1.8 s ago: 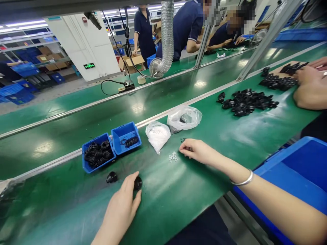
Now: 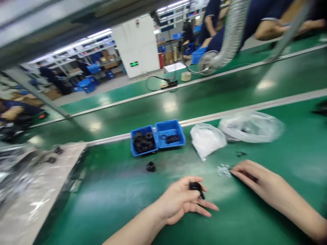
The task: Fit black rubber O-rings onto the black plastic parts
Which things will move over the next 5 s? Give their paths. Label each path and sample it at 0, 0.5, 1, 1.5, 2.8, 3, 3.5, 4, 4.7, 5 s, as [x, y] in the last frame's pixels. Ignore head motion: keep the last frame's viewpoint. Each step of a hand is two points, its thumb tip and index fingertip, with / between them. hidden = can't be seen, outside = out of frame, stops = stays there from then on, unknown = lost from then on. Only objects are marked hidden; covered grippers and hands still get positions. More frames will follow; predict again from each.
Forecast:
round black plastic part: [196, 189] [197, 189] [197, 190] [201, 192] [203, 190] [204, 191] [204, 191] [201, 191] stops

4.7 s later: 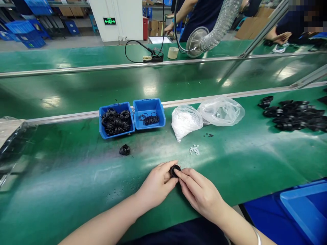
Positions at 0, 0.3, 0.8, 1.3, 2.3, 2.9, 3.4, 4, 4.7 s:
round black plastic part: [125, 150] [125, 150] [125, 150] [125, 150] [129, 148] [172, 170] stops
left hand: [177, 179]/[180, 163] [176, 178]/[179, 162] [176, 178]/[178, 162] [181, 176]/[187, 170] [137, 149]/[130, 141] [182, 177]/[176, 167] [179, 177]/[174, 167] [179, 175]/[175, 164] [177, 177]/[175, 162]
right hand: [184, 183]/[174, 169] [183, 183]/[174, 169] [184, 184]/[174, 170] [186, 187]/[182, 168] [251, 134]/[250, 131] [204, 147]/[202, 147] [208, 148]/[206, 149] stops

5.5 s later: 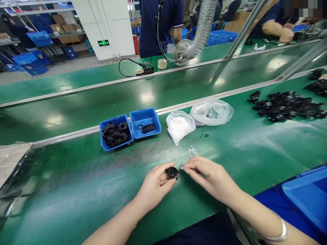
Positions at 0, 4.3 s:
left hand: [176, 182]/[175, 166] [184, 190]/[179, 171]
right hand: [190, 169]/[186, 171] [185, 177]/[183, 178]

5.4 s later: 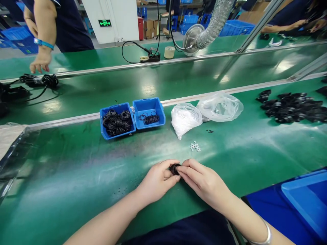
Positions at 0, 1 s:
right hand: [184, 174]/[176, 170] [187, 182]/[175, 168]

